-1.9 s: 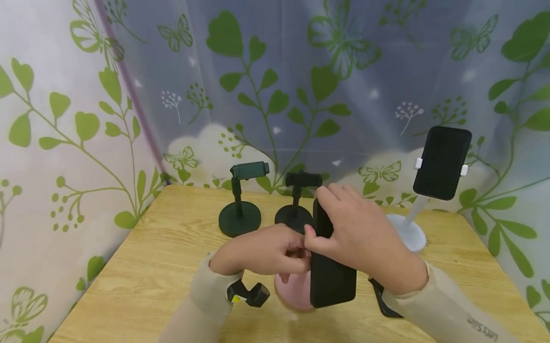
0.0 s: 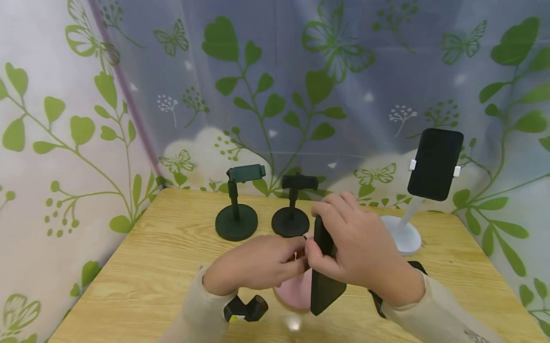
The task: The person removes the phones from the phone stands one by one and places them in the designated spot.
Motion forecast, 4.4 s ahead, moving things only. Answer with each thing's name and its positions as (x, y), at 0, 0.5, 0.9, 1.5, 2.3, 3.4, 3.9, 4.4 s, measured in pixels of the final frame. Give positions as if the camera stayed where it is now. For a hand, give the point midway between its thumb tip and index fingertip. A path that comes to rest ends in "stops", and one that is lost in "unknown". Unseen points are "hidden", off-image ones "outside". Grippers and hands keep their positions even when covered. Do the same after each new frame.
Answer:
black smartphone: (327, 265) hidden (478, 302) (482, 281) (474, 290) hidden hidden (466, 296)
pink phone stand: (297, 281) (303, 273) stops
right hand: (312, 221) (379, 245) (445, 248) (456, 239) (434, 253) unknown

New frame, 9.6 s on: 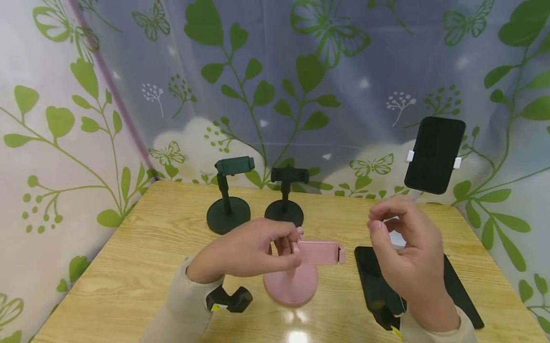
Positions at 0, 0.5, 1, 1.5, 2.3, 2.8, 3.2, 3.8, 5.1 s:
pink phone stand: (293, 270) (296, 287) (304, 291) (319, 252) (331, 213) stops
left hand: (297, 252) (304, 263) (317, 260) (340, 223) (342, 186) (341, 186) (323, 205) (282, 207) (281, 216)
right hand: (368, 215) (371, 214) (387, 214) (408, 215) (420, 218) (395, 217) (374, 215) (353, 211) (334, 207)

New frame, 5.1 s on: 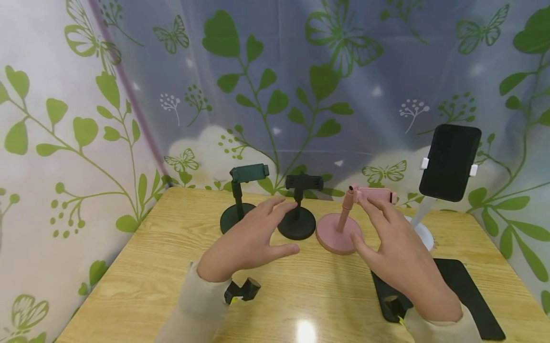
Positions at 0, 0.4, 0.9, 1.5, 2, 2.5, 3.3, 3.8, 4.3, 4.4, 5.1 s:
white phone stand: (419, 216) (419, 216) (419, 216) (418, 217) (417, 217) (422, 215) (465, 227) (415, 266) (344, 293) (334, 292) (312, 283)
black smartphone: (449, 163) (449, 163) (449, 163) (449, 162) (450, 163) (460, 159) (539, 154) (501, 194) (384, 232) (370, 233) (332, 235)
left hand: (297, 221) (297, 222) (303, 227) (306, 227) (295, 235) (296, 234) (300, 235) (302, 240) (296, 231) (293, 232) (300, 238)
right hand: (350, 212) (337, 221) (438, 168) (461, 168) (454, 170) (465, 176) outside (501, 194) (396, 228) (381, 230) (347, 241)

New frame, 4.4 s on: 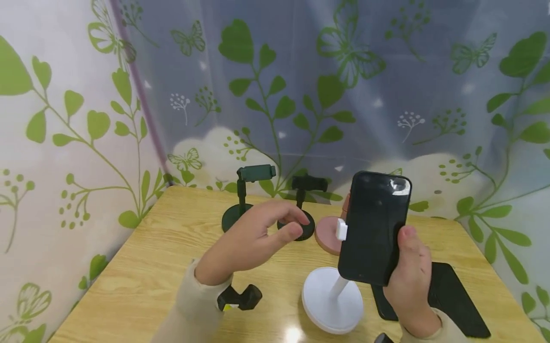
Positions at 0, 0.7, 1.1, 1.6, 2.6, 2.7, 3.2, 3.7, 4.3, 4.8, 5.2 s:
white phone stand: (340, 284) (318, 277) (317, 279) (315, 282) (316, 283) stops
black smartphone: (375, 229) (338, 231) (334, 234) (329, 234) (331, 234) stops
left hand: (305, 225) (310, 232) (306, 240) (305, 244) (304, 247) (307, 246) (300, 245) (298, 242) (301, 243) (303, 240) (306, 239)
right hand: (387, 225) (353, 236) (345, 229) (343, 218) (349, 228) (350, 229) (349, 233) (349, 236) (350, 232) stops

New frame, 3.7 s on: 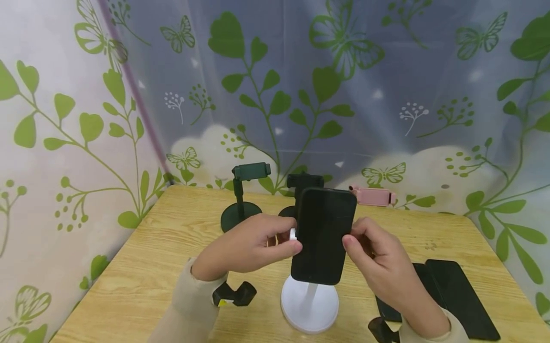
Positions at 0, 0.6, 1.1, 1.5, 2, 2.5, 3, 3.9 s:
left hand: (290, 244) (293, 245) (295, 242) (298, 241) (300, 241) stops
right hand: (343, 237) (345, 233) (344, 233) (344, 232) (355, 205) (332, 196) (308, 192) (310, 207)

